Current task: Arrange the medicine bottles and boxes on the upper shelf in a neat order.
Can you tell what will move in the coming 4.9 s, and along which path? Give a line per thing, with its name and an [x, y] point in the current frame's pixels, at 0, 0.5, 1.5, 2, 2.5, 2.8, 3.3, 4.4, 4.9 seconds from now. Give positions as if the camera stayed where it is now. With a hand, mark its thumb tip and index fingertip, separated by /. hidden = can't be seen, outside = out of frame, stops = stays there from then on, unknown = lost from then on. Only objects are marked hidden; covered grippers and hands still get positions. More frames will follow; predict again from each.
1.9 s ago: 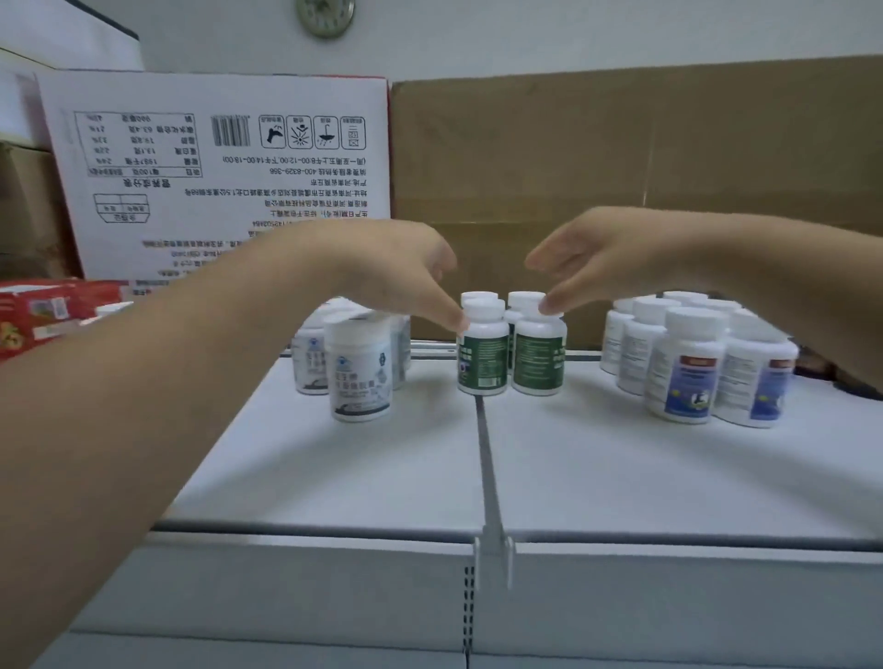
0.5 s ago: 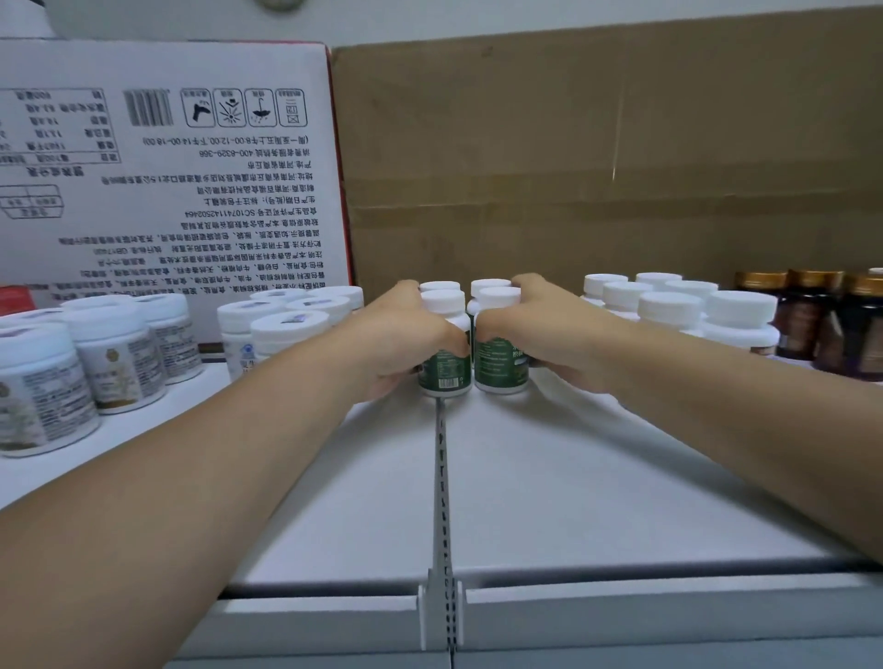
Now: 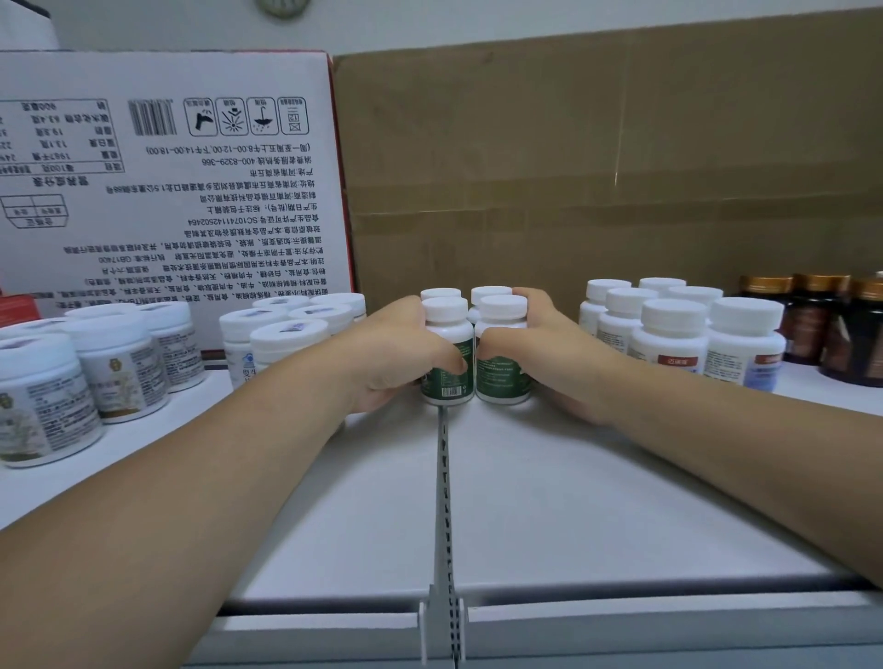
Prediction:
bunch of white bottles with blue labels: [690, 335] [690, 335] [690, 335] [690, 335] [690, 335] [690, 335] [690, 335] [692, 353] [693, 353]
left hand: [468, 380]/[467, 333] [456, 385]/[490, 345] [461, 387]/[487, 342] [487, 407]/[467, 375] [437, 402]/[434, 409] [567, 384]/[549, 384] [697, 402]/[579, 334] [696, 404]/[625, 299] [699, 410]/[622, 299]
right hand: [469, 353]/[486, 296] [467, 342]/[472, 307] [463, 337]/[486, 297] [476, 371]/[520, 333] [714, 429]/[688, 435] outside/[874, 390] [795, 397]/[704, 286] [745, 399]/[673, 276] [747, 394]/[686, 271]

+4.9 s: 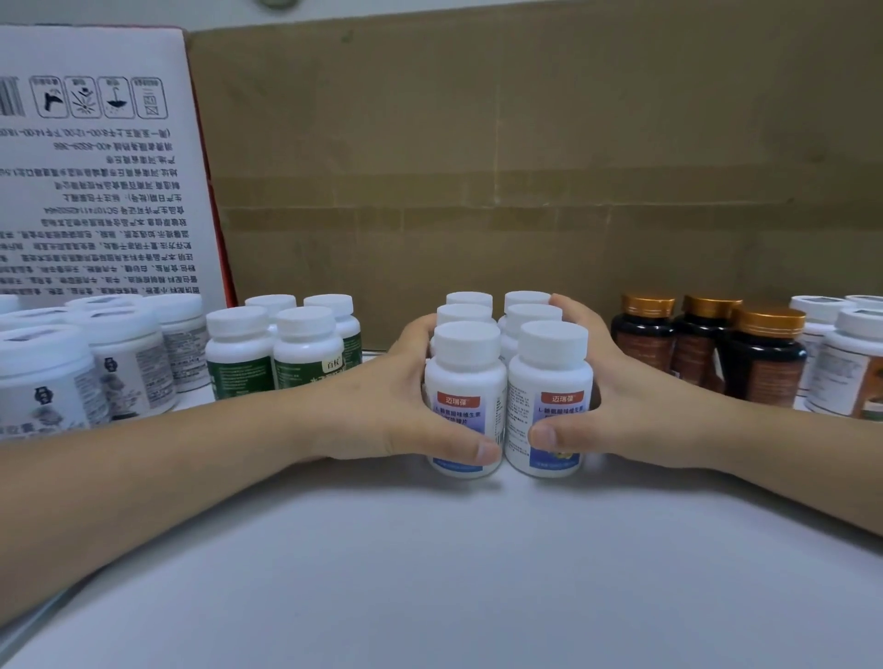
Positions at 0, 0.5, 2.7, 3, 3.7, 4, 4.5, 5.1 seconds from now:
bunch of white bottles with blue labels: [506, 386] [505, 385] [573, 365] stops
left hand: [489, 459]/[473, 315] [495, 460]/[492, 325] unknown
right hand: [540, 443]/[531, 287] [514, 431]/[512, 304] [772, 508]/[694, 453] outside [723, 368]/[713, 331] [741, 373]/[694, 307] [739, 382]/[698, 295] [705, 391]/[703, 297]

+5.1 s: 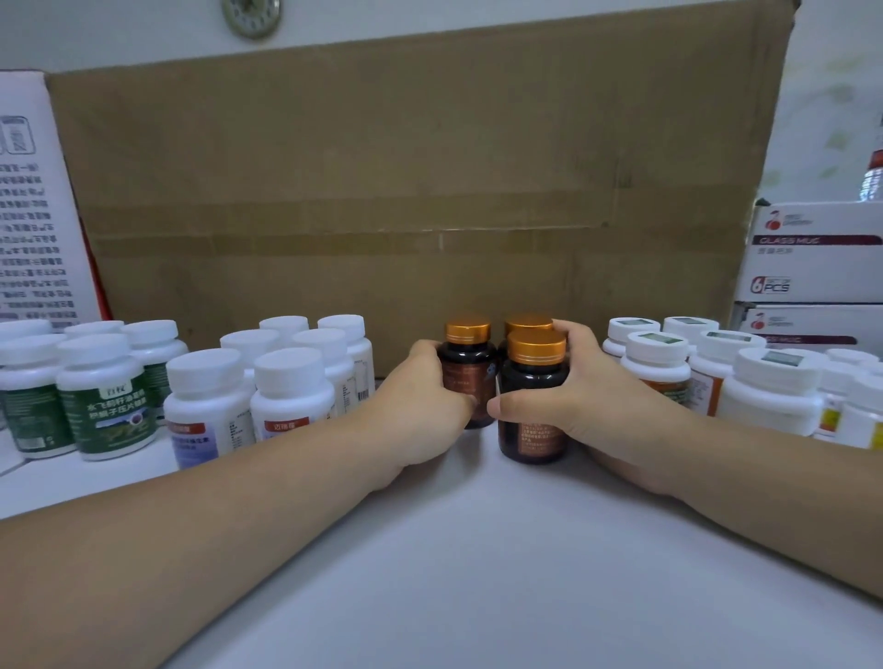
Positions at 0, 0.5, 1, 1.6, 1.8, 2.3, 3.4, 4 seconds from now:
bunch of brown bottles with gold caps: [508, 386] [509, 388] [510, 386] [541, 402] stops
bunch of white bottles with orange labels: [715, 372] [715, 372] [715, 372] [715, 372] [715, 372] [715, 372] [722, 404] [716, 403]
left hand: [484, 396]/[459, 348] [486, 394]/[457, 349] [474, 424]/[453, 396] [585, 479]/[535, 434] [622, 363]/[583, 313] [659, 378]/[615, 293] [697, 412]/[632, 362] [699, 426]/[630, 358]
right hand: [482, 415]/[523, 319] [479, 410]/[528, 320] [485, 422]/[536, 339] [875, 630]/[838, 601] outside [759, 400]/[756, 324] [716, 417]/[712, 340] [706, 417]/[715, 338]

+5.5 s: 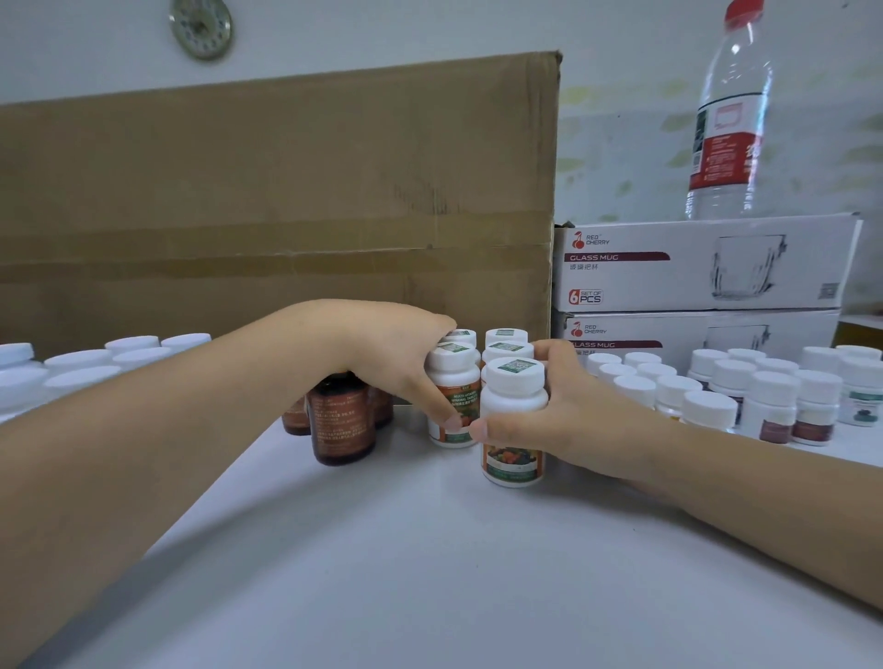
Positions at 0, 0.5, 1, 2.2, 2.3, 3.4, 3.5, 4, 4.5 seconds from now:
bunch of white bottles with orange labels: [490, 406] [489, 405] [495, 404] [507, 396] stops
bunch of small bottles with yellow labels: [657, 390] [657, 390] [657, 390] [657, 390] [657, 390] [657, 390] [663, 414] stops
left hand: [462, 429]/[447, 370] [460, 423]/[454, 369] [462, 422]/[456, 367] [462, 360]/[453, 302] [479, 331]/[468, 292] [656, 423]/[613, 358] [658, 416]/[618, 363] [670, 441]/[623, 378] [679, 430]/[629, 394]
right hand: [465, 424]/[509, 349] [469, 430]/[511, 351] [475, 428]/[517, 351] [572, 484]/[543, 411] [630, 518]/[574, 444] [707, 443]/[681, 401] [685, 442]/[677, 411] [683, 431]/[673, 405] [685, 435]/[671, 408]

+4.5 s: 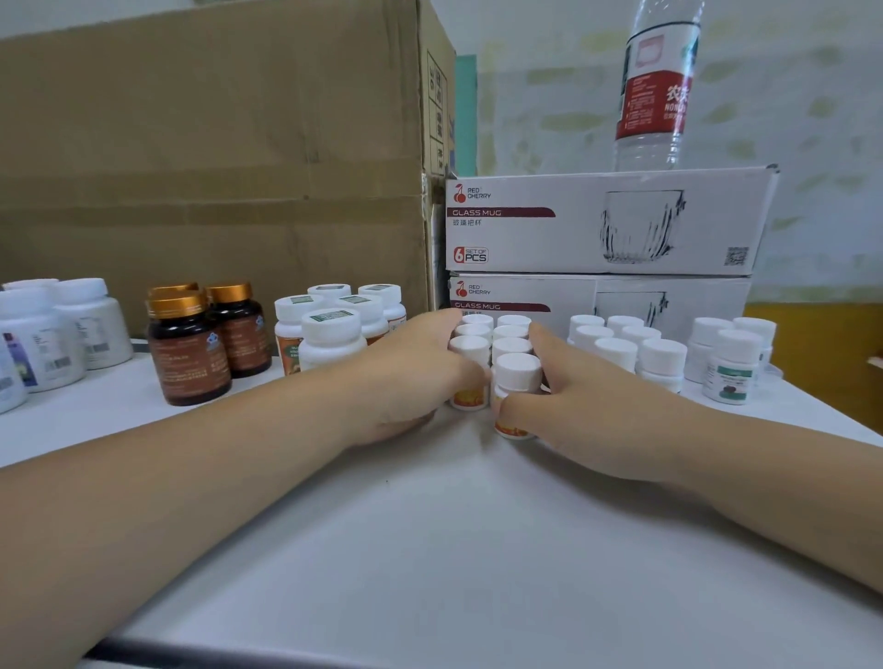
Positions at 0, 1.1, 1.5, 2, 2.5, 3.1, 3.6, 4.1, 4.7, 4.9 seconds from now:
left hand: [496, 391]/[489, 355] [491, 335]/[492, 331] [480, 337]/[488, 323] [493, 335]/[490, 327] [503, 324]/[497, 330] [497, 320]/[490, 328] [489, 322]/[492, 319] [497, 322]/[494, 326] [487, 336]/[490, 337] [485, 328]/[492, 330]
right hand: [493, 395]/[499, 369] [482, 383]/[493, 346] [485, 349]/[476, 339] [482, 342]/[473, 328] [490, 343]/[480, 339] [491, 336]/[492, 335] [479, 338]/[483, 324] [481, 324]/[515, 297] [481, 329]/[489, 321] [488, 327]/[495, 316]

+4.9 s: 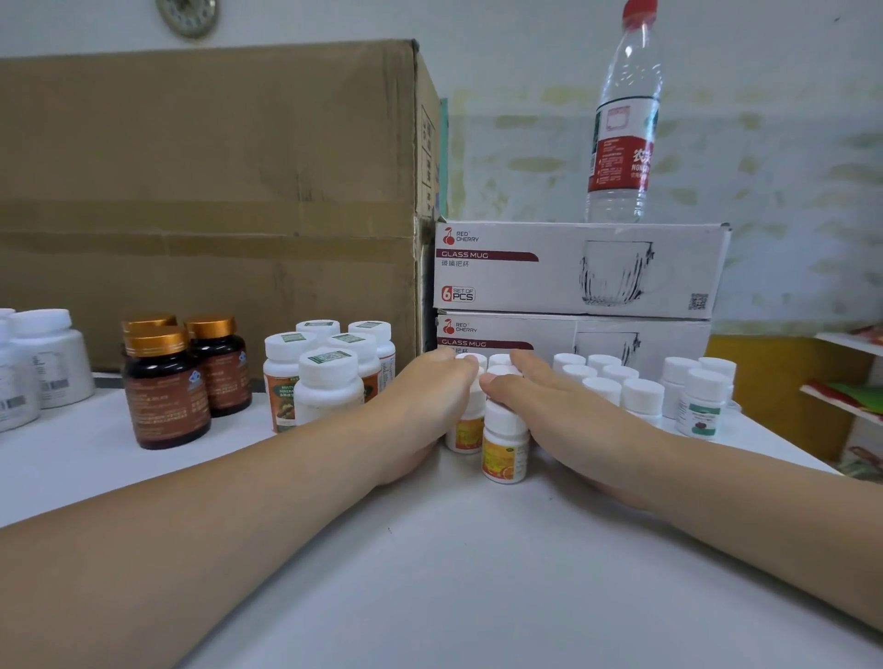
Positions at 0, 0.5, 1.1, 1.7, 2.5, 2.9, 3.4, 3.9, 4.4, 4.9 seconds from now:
bunch of small bottles with yellow labels: [490, 419] [489, 420] [503, 435] stops
bunch of small bottles with maroon labels: [611, 385] [611, 385] [611, 385] [611, 385] [613, 406] stops
left hand: [476, 367]/[479, 367] [476, 375]/[487, 379] [534, 313]/[534, 299] [562, 353]/[547, 371] [565, 350]/[547, 379] [568, 352]/[552, 380] [568, 352]/[549, 380] [566, 352]/[544, 379] [569, 352]/[551, 380] [568, 353]/[553, 381]
right hand: [481, 368]/[484, 355] [477, 369]/[486, 352] [604, 318]/[580, 242] [627, 391]/[641, 393] [615, 371]/[631, 394] [609, 364]/[614, 371] [614, 385]/[620, 389] [614, 419]/[623, 410] [611, 425]/[613, 403] [592, 398]/[596, 386]

